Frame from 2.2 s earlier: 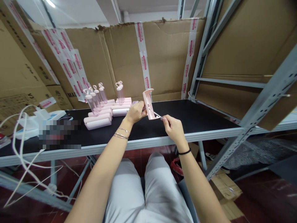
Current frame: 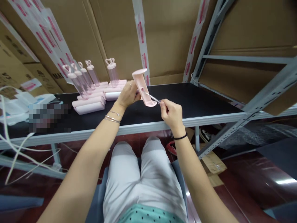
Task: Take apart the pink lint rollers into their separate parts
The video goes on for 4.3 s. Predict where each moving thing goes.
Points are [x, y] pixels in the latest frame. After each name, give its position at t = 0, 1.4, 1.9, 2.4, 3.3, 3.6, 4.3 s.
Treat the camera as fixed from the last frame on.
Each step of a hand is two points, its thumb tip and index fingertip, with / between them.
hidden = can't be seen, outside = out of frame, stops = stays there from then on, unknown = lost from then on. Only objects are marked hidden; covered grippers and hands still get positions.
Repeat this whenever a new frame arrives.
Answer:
small screwdriver: [156, 100] [156, 99] [155, 100] [155, 101] [155, 102] [157, 98] [152, 81]
pink roller bracket: [143, 89] [144, 92] [141, 88] [143, 89] [164, 104] [161, 100] [135, 91]
left hand: [142, 95]/[139, 89] [143, 97]/[141, 96] [143, 94]/[138, 94] [143, 95]/[138, 95] [140, 95]/[138, 91] [133, 99]/[139, 92] [141, 102]/[139, 93]
right hand: [161, 103]/[158, 107] [162, 102]/[160, 107] [162, 103]/[159, 107] [160, 104]/[159, 109] [163, 104]/[163, 107] [164, 105]/[164, 105] [154, 86]/[156, 85]

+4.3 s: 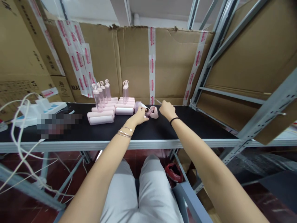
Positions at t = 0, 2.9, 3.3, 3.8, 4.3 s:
pink roller bracket: [125, 106] hidden [167, 116] [155, 103] [149, 102]
clear pink roller handle: [125, 95] hidden [183, 117] [165, 112] [158, 109]
white adhesive roll: [124, 111] hidden [166, 114] [153, 100] [145, 98]
translucent roller cover: [124, 111] hidden [165, 113] [153, 98] [144, 97]
left hand: [147, 119]/[146, 111] [146, 119]/[146, 119] [146, 121]/[146, 122] [144, 119]/[144, 118] unknown

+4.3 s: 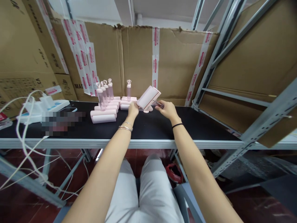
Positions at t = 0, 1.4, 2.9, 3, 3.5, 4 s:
small screwdriver: [159, 104] [176, 100] hidden hidden [166, 101] [158, 108]
pink roller bracket: [152, 101] [173, 97] [148, 104] [149, 104] [150, 105] [149, 97]
clear pink roller handle: [161, 108] [176, 105] [158, 101] [160, 99] [162, 103] [154, 109]
white adhesive roll: [148, 97] [172, 92] [144, 100] [145, 100] [147, 101] [147, 91]
translucent roller cover: [147, 96] [161, 116] hidden [165, 107] stops
right hand: [156, 107]/[156, 104] [174, 105]/[174, 103] [158, 106]/[158, 99] [160, 105]/[161, 96] [162, 104]/[163, 101] [153, 111]/[155, 114]

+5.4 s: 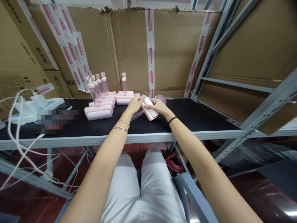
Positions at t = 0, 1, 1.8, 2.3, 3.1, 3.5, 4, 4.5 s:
small screwdriver: [151, 100] [150, 98] [147, 98] [145, 99] [148, 97] [150, 97] [147, 96] [146, 96]
pink roller bracket: [147, 112] [145, 111] [143, 112] [139, 112] [143, 112] [147, 110] [144, 108] [145, 109]
clear pink roller handle: [137, 115] [136, 114] [133, 115] [130, 115] [132, 114] [134, 113] [130, 114] [130, 114]
white adhesive roll: [151, 108] [149, 107] [147, 109] [144, 109] [146, 109] [149, 107] stops
left hand: [144, 96]/[143, 104] [142, 94]/[143, 99] [142, 94]/[141, 99] [140, 96]/[138, 99] [145, 97]/[143, 100] [147, 96]/[145, 100] [142, 91]/[141, 92] [143, 92]/[140, 97]
right hand: [144, 107]/[147, 105] [144, 105]/[141, 99] [141, 105]/[144, 103] [139, 107]/[139, 103] [142, 109]/[137, 97] [145, 108]/[139, 96] stops

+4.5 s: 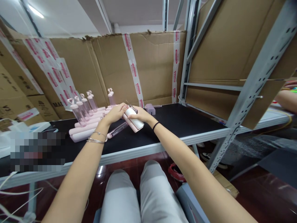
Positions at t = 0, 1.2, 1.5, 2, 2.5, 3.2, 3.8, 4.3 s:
small screwdriver: [133, 108] [150, 100] [147, 100] [150, 98] [150, 99] [145, 101] [144, 107] [141, 109]
white adhesive roll: [135, 119] [143, 109] [141, 110] [143, 108] [141, 109] [131, 111] stops
round pink end cap: hidden [146, 100] [144, 101] [146, 99] [145, 100] [140, 107] [140, 109] [140, 110]
left hand: [128, 106]/[127, 110] [130, 108]/[132, 112] [134, 111]/[136, 114] [127, 103]/[133, 109] [140, 120]/[139, 108] [129, 114]/[131, 108] [127, 115]/[128, 110] [126, 116]/[128, 111]
right hand: [128, 117]/[127, 111] [141, 102]/[143, 104] [139, 103]/[142, 105] [142, 100]/[142, 105] [143, 98]/[145, 103] [138, 105]/[138, 105] [140, 111]/[139, 110] [141, 110]/[142, 113]

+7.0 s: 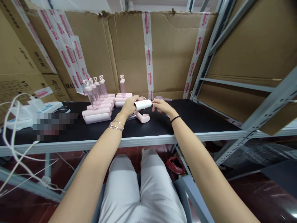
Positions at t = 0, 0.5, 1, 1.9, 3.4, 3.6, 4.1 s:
small screwdriver: [153, 103] [155, 102] [154, 100] hidden [145, 108] stops
pink roller bracket: [142, 116] [142, 116] [142, 116] [142, 116] [141, 107] [140, 106] [141, 109]
clear pink roller handle: [131, 117] [131, 117] [131, 117] [128, 118] [133, 109] [133, 108] [131, 109]
white adhesive roll: [143, 105] [144, 105] [144, 102] [173, 97] [174, 105] stops
round pink end cap: [151, 103] [153, 104] [153, 110] [153, 110] hidden hidden hidden
left hand: [140, 107]/[141, 103] [139, 107]/[141, 103] [137, 103]/[141, 100] [135, 118]/[132, 118] [138, 110]/[141, 108] [138, 109]/[141, 107] [134, 112]/[135, 112]
right hand: [154, 105]/[150, 105] [155, 105]/[151, 106] [152, 106]/[151, 99] [176, 99]/[175, 95] [145, 109]/[144, 111] [145, 108]/[144, 109] [145, 114]/[143, 112]

